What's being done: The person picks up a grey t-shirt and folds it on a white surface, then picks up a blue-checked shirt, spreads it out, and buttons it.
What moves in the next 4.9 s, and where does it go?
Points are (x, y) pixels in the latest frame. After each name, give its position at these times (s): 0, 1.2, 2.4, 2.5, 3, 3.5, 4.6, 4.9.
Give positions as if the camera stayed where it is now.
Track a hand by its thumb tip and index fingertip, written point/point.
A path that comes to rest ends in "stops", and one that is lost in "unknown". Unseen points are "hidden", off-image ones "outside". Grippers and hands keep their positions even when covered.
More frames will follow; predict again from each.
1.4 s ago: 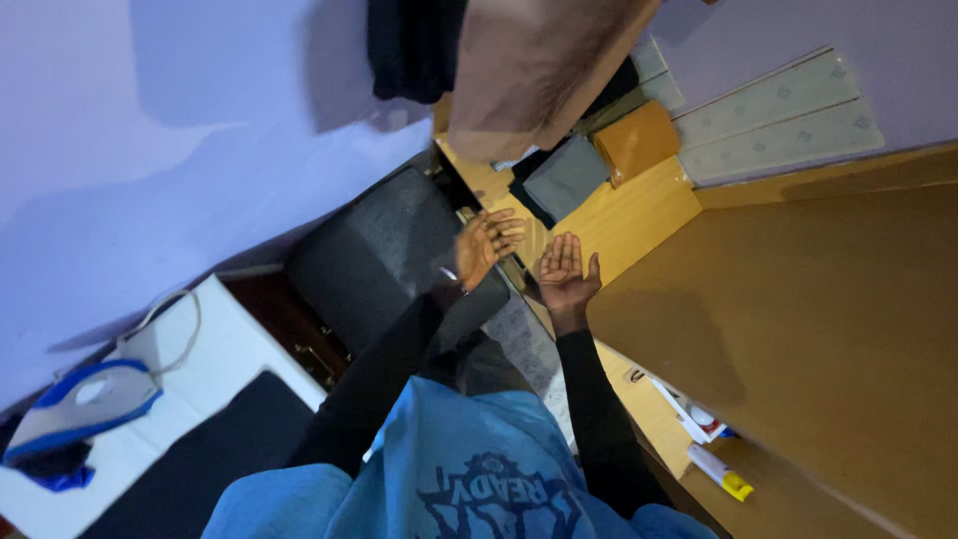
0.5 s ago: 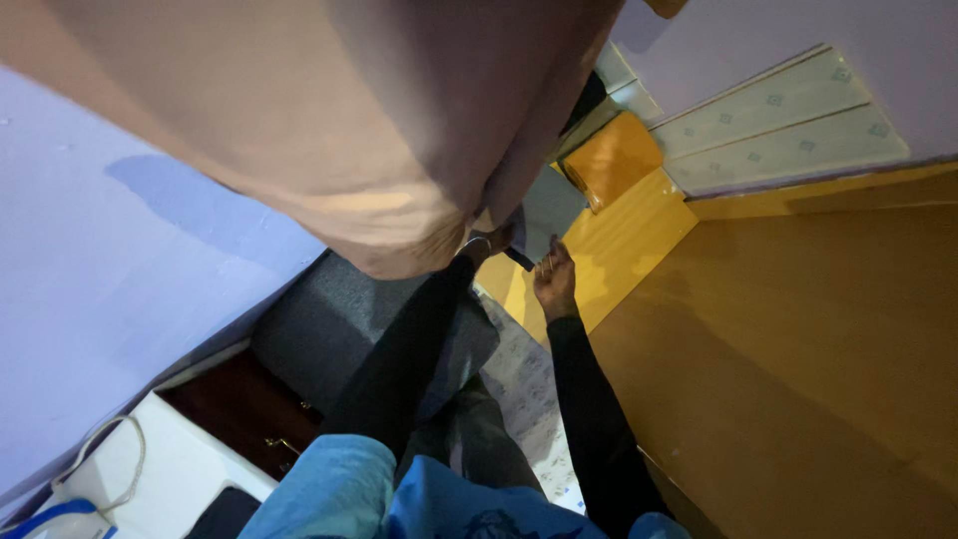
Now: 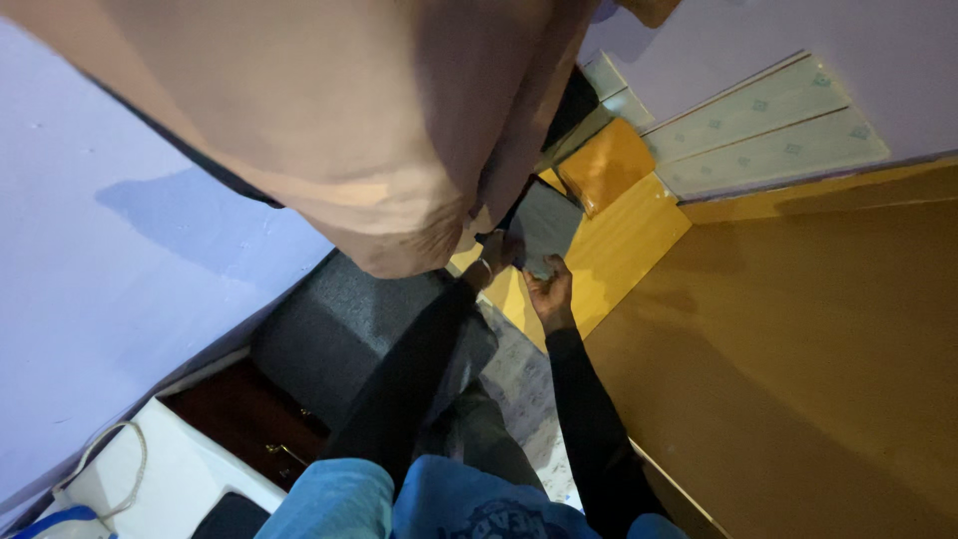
grey t-shirt: (540, 229) (532, 296) (218, 235) (183, 233) (133, 236) (112, 222) (122, 132) (115, 81)
black t-shirt: (232, 518) (232, 518) (232, 518) (232, 518) (232, 518) (232, 518) (232, 518) outside
left hand: (537, 220)/(523, 219) (503, 262)/(522, 244) (281, 223)/(267, 212) (257, 224)/(233, 220) (206, 222)/(200, 226) (186, 201)/(203, 203) (271, 278)/(289, 314) (205, 277)/(233, 269)
right hand: (550, 257)/(551, 256) (560, 303)/(559, 250) (273, 203)/(248, 173) (241, 199)/(207, 167) (195, 178)/(170, 163) (217, 214)/(159, 193) (144, 107)/(161, 98) (142, 54)/(151, 48)

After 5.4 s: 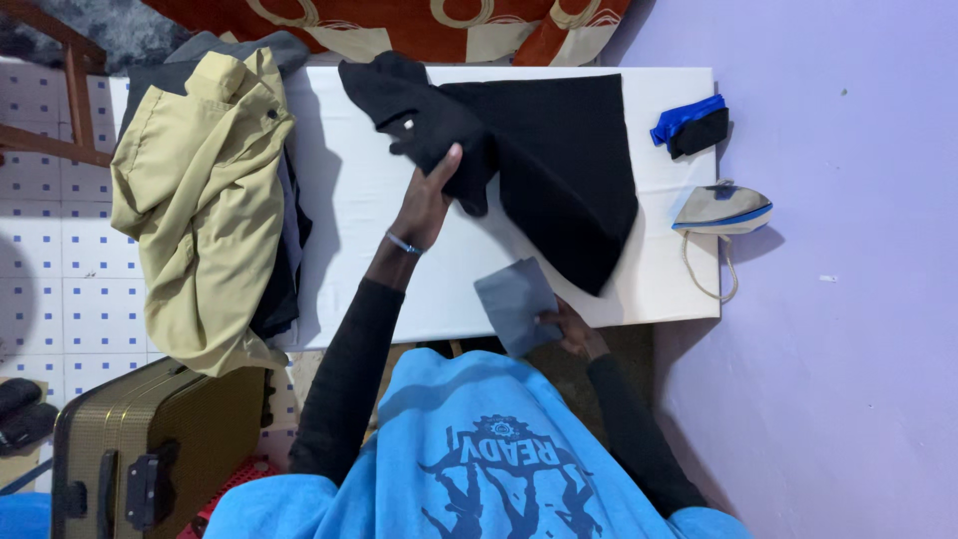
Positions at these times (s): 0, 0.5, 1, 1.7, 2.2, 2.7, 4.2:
black t-shirt: (516, 157) (499, 151) (510, 184) (466, 194) (37, 117) (257, 194) (240, 171)
left hand: (454, 149)/(464, 136) (450, 237)/(436, 196) (455, 327)/(454, 302) (417, 200)/(399, 163) (40, 57)/(42, 25) (298, 306)/(294, 295) (304, 342)/(299, 332)
right hand: (537, 319)/(533, 289) (551, 221)/(556, 221) (440, 238)/(437, 206) (341, 237)/(324, 189) (331, 247)/(329, 225) (352, 284)/(347, 278) outside

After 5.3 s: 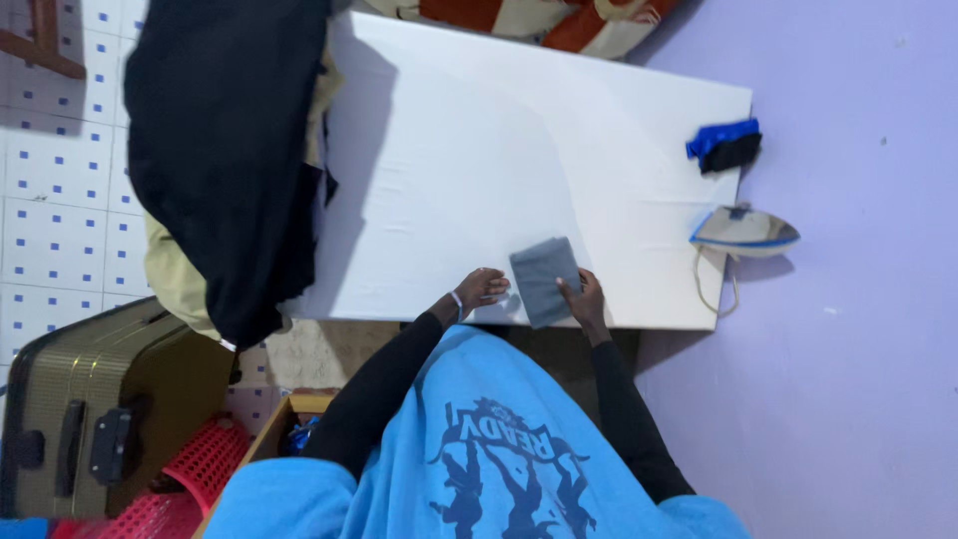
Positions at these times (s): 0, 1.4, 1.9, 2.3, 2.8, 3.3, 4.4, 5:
grey t-shirt: (545, 280) (511, 265) (539, 276) (543, 271) (495, 268) (473, 266) (511, 193) (504, 195)
left hand: (496, 271)/(504, 275) (493, 285)/(476, 277) (479, 281)/(460, 272) (502, 271)/(483, 276) (447, 255)/(434, 253) (427, 261)/(404, 265) (471, 208)/(464, 198) (467, 273)/(449, 243)
right hand: (555, 275)/(577, 262) (508, 277)/(522, 259) (574, 278)/(575, 269) (569, 282)/(581, 266) (549, 292)/(539, 288) (491, 271)/(479, 264) (511, 293)/(518, 260) (509, 299)/(512, 264)

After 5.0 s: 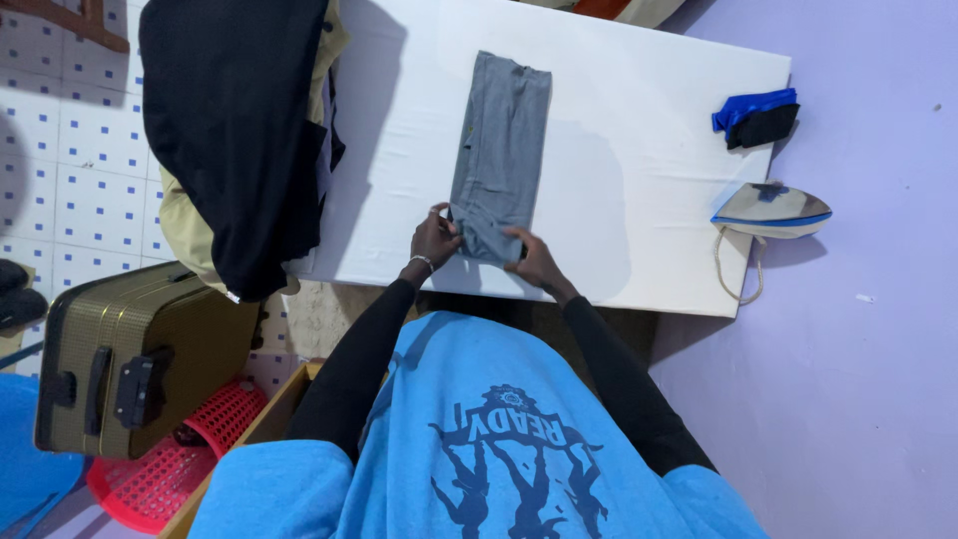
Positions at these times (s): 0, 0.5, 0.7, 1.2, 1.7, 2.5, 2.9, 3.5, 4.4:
grey t-shirt: (500, 157) (495, 182) (498, 182) (500, 178) (497, 184) (506, 190) (499, 208) (495, 205) (503, 224)
left hand: (462, 238)/(444, 206) (434, 294)/(442, 290) (435, 295)/(434, 289) (484, 293)/(469, 294) (501, 284)/(492, 281) (360, 239)/(351, 226) (463, 285)/(468, 281) (466, 290)/(460, 285) (396, 303)/(385, 297)
right hand: (504, 267)/(508, 231) (507, 309)/(488, 289) (499, 316)/(492, 293) (489, 272)/(495, 271) (538, 255)/(534, 247) (666, 231)/(666, 223) (572, 270)/(572, 264) (486, 293)/(488, 264) (654, 313)/(649, 306)

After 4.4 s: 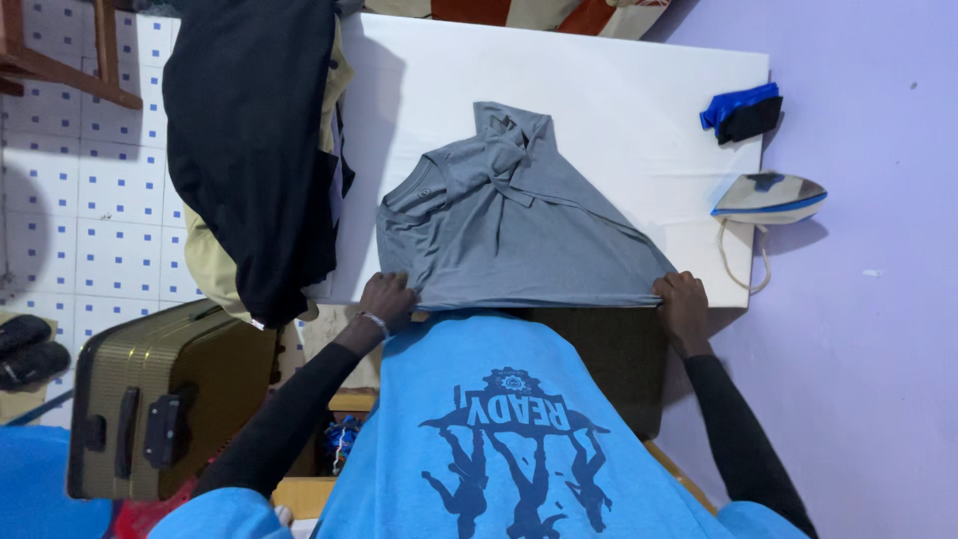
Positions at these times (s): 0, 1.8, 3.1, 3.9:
grey t-shirt: (506, 225) (505, 176) (501, 203) (504, 172)
left hand: (410, 311)/(399, 306) (302, 130)/(312, 125) (368, 304)/(387, 293) (361, 205)/(374, 209)
right hand: (662, 297)/(656, 290) (749, 194)/(737, 183) (651, 324)/(639, 316) (668, 258)/(662, 254)

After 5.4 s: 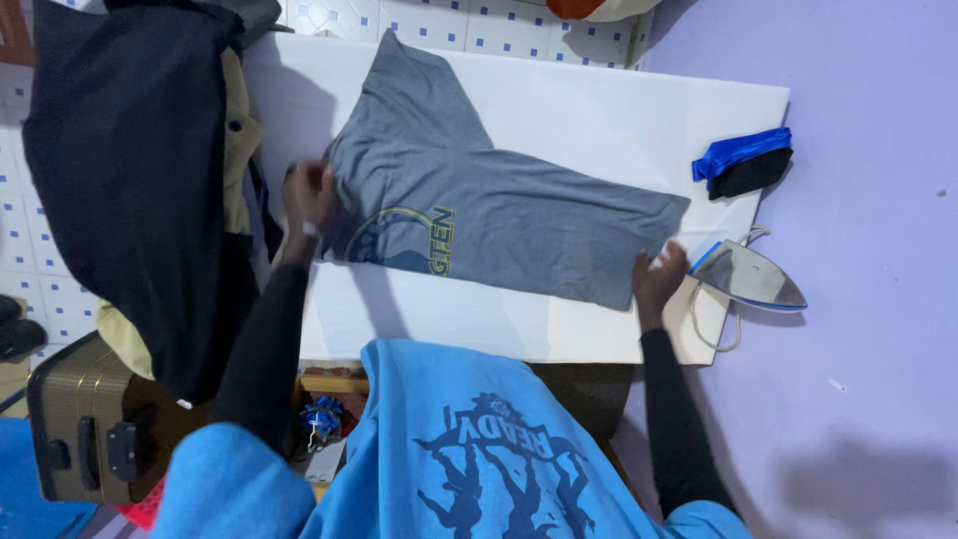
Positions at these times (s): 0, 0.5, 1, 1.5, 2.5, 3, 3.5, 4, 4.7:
grey t-shirt: (486, 210) (481, 207) (481, 206) (475, 210) (492, 302) (429, 473) (275, 401) (50, 330) (70, 194)
left hand: (332, 168)/(322, 168) (312, 247)/(293, 238) (345, 243)/(343, 260) (321, 240)/(326, 237) (390, 347)/(391, 333) (389, 508)/(333, 415) (330, 462)/(342, 400) (153, 502)/(178, 437) (164, 379)/(145, 355)
right hand: (642, 248)/(672, 236) (605, 294)/(606, 303) (634, 295)/(635, 299) (642, 305)/(651, 312) (440, 400)/(444, 345) (410, 451)/(409, 447) (250, 498)/(213, 487) outside (144, 336)/(115, 302)

